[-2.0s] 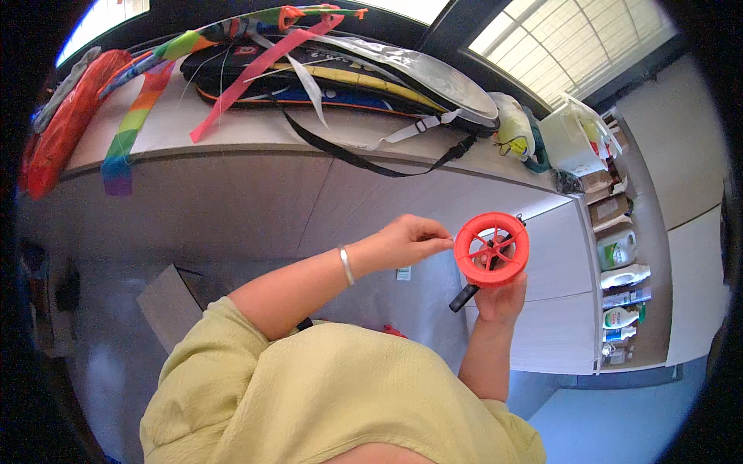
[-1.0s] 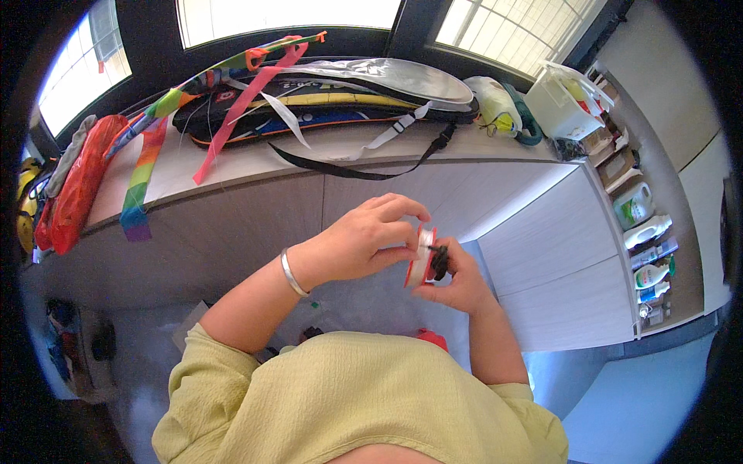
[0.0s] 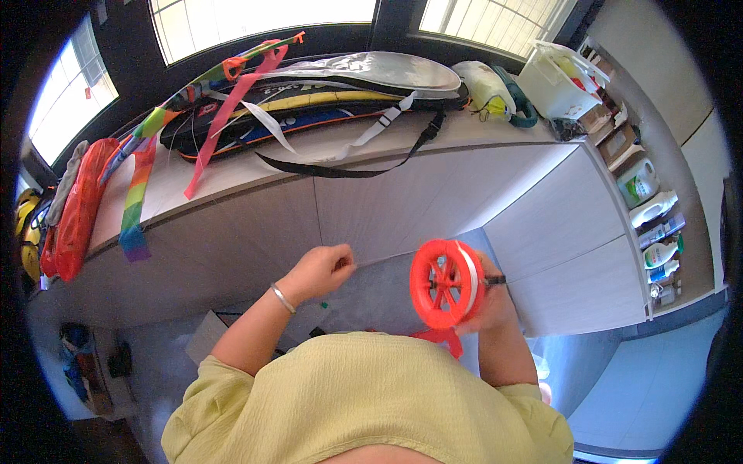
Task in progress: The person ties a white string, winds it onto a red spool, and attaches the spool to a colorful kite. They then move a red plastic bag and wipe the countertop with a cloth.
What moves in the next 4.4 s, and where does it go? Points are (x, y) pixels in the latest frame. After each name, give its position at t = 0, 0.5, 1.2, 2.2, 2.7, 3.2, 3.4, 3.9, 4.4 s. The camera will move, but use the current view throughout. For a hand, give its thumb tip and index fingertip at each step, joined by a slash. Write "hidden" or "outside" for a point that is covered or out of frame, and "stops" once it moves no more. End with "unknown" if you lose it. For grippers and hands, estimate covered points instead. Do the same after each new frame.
red kite spool with black handle: (448, 283) (458, 264) (435, 241) (409, 262) (418, 260) (425, 254) (411, 279) (438, 251) (415, 273)
white kite string: (361, 264) (367, 245) (413, 250) (400, 217) (397, 232) (415, 257) (416, 254) (407, 245) (416, 250)
left hand: (353, 270)/(346, 267) (354, 252)/(350, 255) (397, 263)/(402, 256) (395, 211)/(398, 214) (399, 238)/(406, 240) (409, 266)/(411, 260) (407, 257)/(409, 251) (403, 249)/(407, 252) (407, 256)/(408, 251)
right hand: (453, 333)/(451, 263) (459, 304)/(463, 245) (427, 262)/(431, 237) (406, 265)/(405, 254) (435, 271)/(422, 242) (421, 263)/(419, 244) (419, 290)/(406, 263) (450, 265)/(442, 236) (419, 280)/(414, 262)

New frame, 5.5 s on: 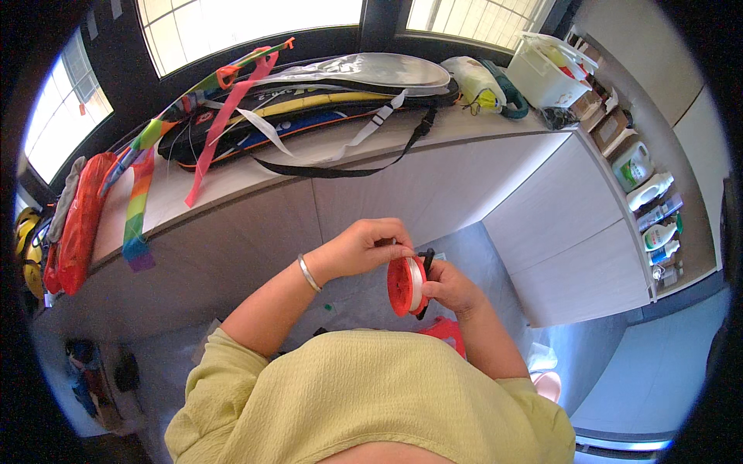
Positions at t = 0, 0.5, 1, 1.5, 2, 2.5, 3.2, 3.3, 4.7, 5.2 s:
red kite spool with black handle: (409, 285) (448, 228) (409, 277) (439, 234) (408, 279) (437, 241) (451, 232) (454, 230) (434, 240) (410, 269)
white kite string: (413, 255) (415, 256) (414, 245) (419, 270) (412, 247) (424, 273) (340, 256) (325, 229) (329, 208) (319, 186)
left hand: (406, 254)/(405, 252) (408, 264)/(409, 265) (407, 247)/(408, 241) (409, 276)/(411, 271) (406, 244)/(405, 242) (416, 285)/(418, 278) (409, 267)/(411, 262) (412, 272)/(414, 267) (406, 268)/(404, 259) (396, 231)/(396, 223)
right hand: (419, 287)/(405, 273) (457, 235)/(451, 220) (420, 272)/(406, 262) (431, 241)/(434, 233) (422, 283)/(407, 269) (432, 244)/(434, 240) (470, 227)/(451, 220) (477, 218)/(458, 214) (429, 240)/(431, 241) (440, 258)/(408, 245)

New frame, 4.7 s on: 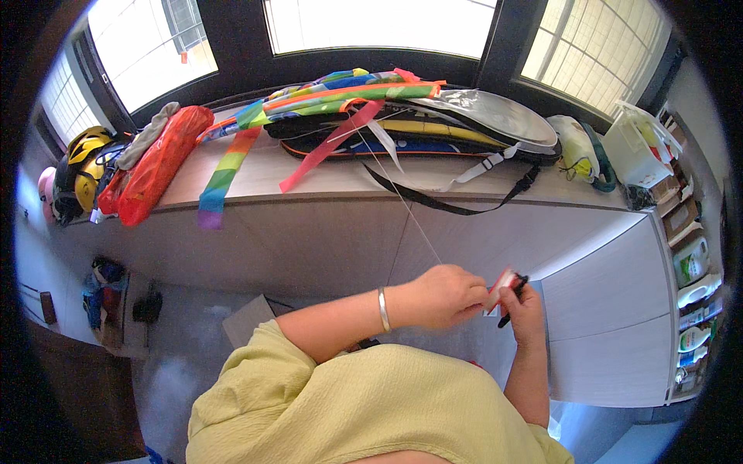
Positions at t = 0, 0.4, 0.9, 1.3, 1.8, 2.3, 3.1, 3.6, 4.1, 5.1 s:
red kite spool with black handle: (505, 291) (480, 312) (508, 267) (510, 231) (509, 208) (509, 204) (532, 193) (574, 140) (617, 173) (667, 242)
colorful kite with ribbon tails: (316, 99) (316, 99) (316, 99) (316, 99) (316, 99) (316, 99) (314, 60) (246, 23) (241, 24) (290, 118)
white kite string: (424, 234) (423, 212) (419, 188) (417, 188) (407, 173) (383, 167) (442, 167) (412, 114) (387, 76) (462, 155)
left hand: (477, 311)/(478, 302) (481, 275)/(483, 268) (476, 250)/(486, 241) (480, 263)/(485, 218) (469, 245)/(475, 200) (425, 235)/(442, 222) (275, 61)/(277, 55) outside outside (351, 113)/(347, 107)
right hand: (502, 290)/(503, 291) (511, 310)/(484, 290) (541, 253)/(504, 225) (513, 253)/(518, 200) (537, 228)/(503, 168) (556, 231)/(505, 174) (575, 232)/(521, 154) (618, 190)/(549, 90) (636, 218)/(612, 137) (669, 293)/(673, 203)

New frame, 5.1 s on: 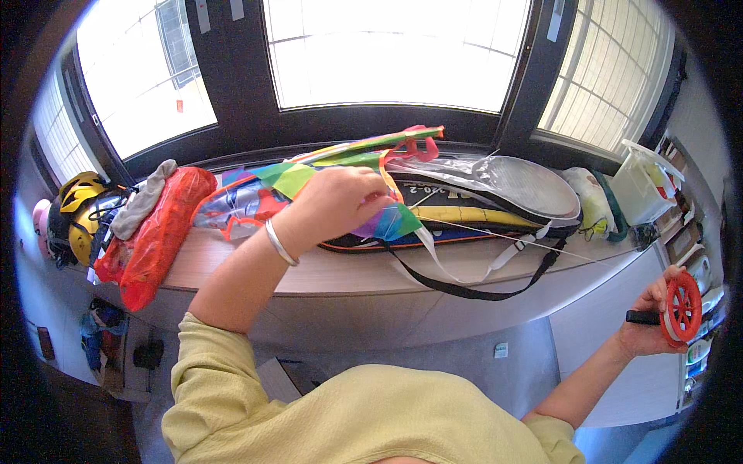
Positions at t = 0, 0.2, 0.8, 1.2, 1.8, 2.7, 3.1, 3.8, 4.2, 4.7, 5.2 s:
red kite spool with black handle: (679, 310) (672, 304) (587, 266) (566, 272) (652, 299) (651, 398) (624, 441) hidden hidden (654, 436) (586, 420)
colorful kite with ribbon tails: (296, 186) (296, 186) (296, 186) (296, 186) (296, 186) (297, 140) (208, 138) (271, 226) (286, 264) (291, 284) (291, 284)
white kite string: (493, 237) (486, 240) (468, 277) (475, 250) (468, 281) (461, 311) (430, 328) (472, 354) (428, 413) (501, 427) (509, 414)
left hand: (385, 203)/(379, 195) (387, 219)/(380, 211) (405, 199)/(402, 182) (432, 261)/(449, 247) (330, 338)/(328, 313) (233, 172)/(234, 170) (169, 180)/(182, 173) (329, 232)/(321, 228) (281, 292)/(252, 266) (292, 316)/(273, 301) (477, 431)/(493, 403)
right hand: (677, 356)/(687, 270) (671, 349)/(675, 263) (619, 297)/(570, 224) (602, 301)/(553, 231) (657, 332)/(656, 275) (645, 431)/(664, 374) (642, 457)/(642, 447) unknown

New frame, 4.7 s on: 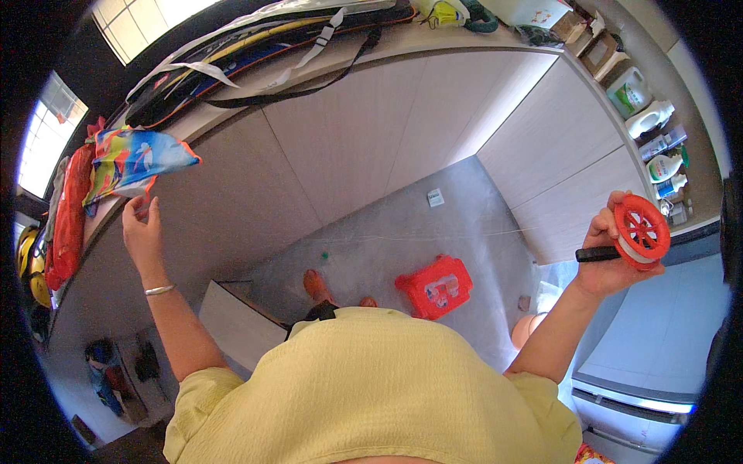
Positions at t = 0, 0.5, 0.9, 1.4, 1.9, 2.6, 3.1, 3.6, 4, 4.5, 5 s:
red kite spool with black handle: (639, 232) (499, 202) (445, 196) (395, 240) (415, 238) (424, 215) (403, 251) (413, 260) (408, 263) (409, 214) (368, 256)
white kite string: (389, 239) (374, 211) (408, 232) (383, 230) (381, 222) (284, 253) (403, 223) (287, 231) (283, 231) (284, 238) (236, 212)
left hand: (153, 198)/(140, 196) (321, 233)/(315, 186) (398, 252)/(406, 236) (378, 240)/(376, 231) (380, 227)/(385, 225) (379, 270)/(380, 265) (396, 228)/(393, 221) (397, 221)/(397, 222) (388, 220)/(393, 222) (388, 264)/(390, 258) (352, 235)/(350, 229)
right hand: (658, 278)/(641, 198) (556, 225)/(489, 166) (466, 202)/(439, 172) (393, 267)/(397, 209) (433, 260)/(407, 209) (421, 217)/(425, 199) (412, 254)/(395, 230) (448, 271)/(402, 235) (431, 288)/(409, 211) (399, 230)/(424, 188) (371, 271)/(363, 225)

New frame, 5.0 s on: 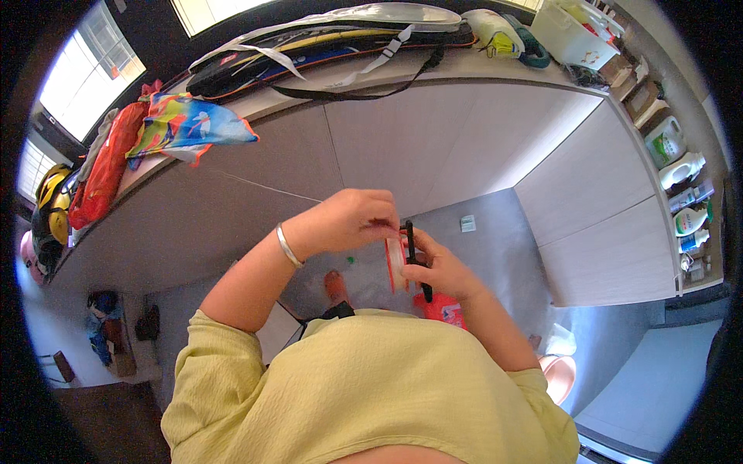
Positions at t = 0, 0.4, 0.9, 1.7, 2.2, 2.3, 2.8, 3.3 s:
left hand: (390, 235)/(389, 229) (379, 217)/(380, 212) (377, 218)/(374, 215) (372, 221)/(371, 223) (375, 218)/(373, 220) stops
right hand: (401, 273)/(400, 231) (404, 261)/(389, 231) (402, 261)/(389, 236) (398, 264)/(382, 233) (391, 263)/(381, 235) (390, 263)/(382, 233) stops

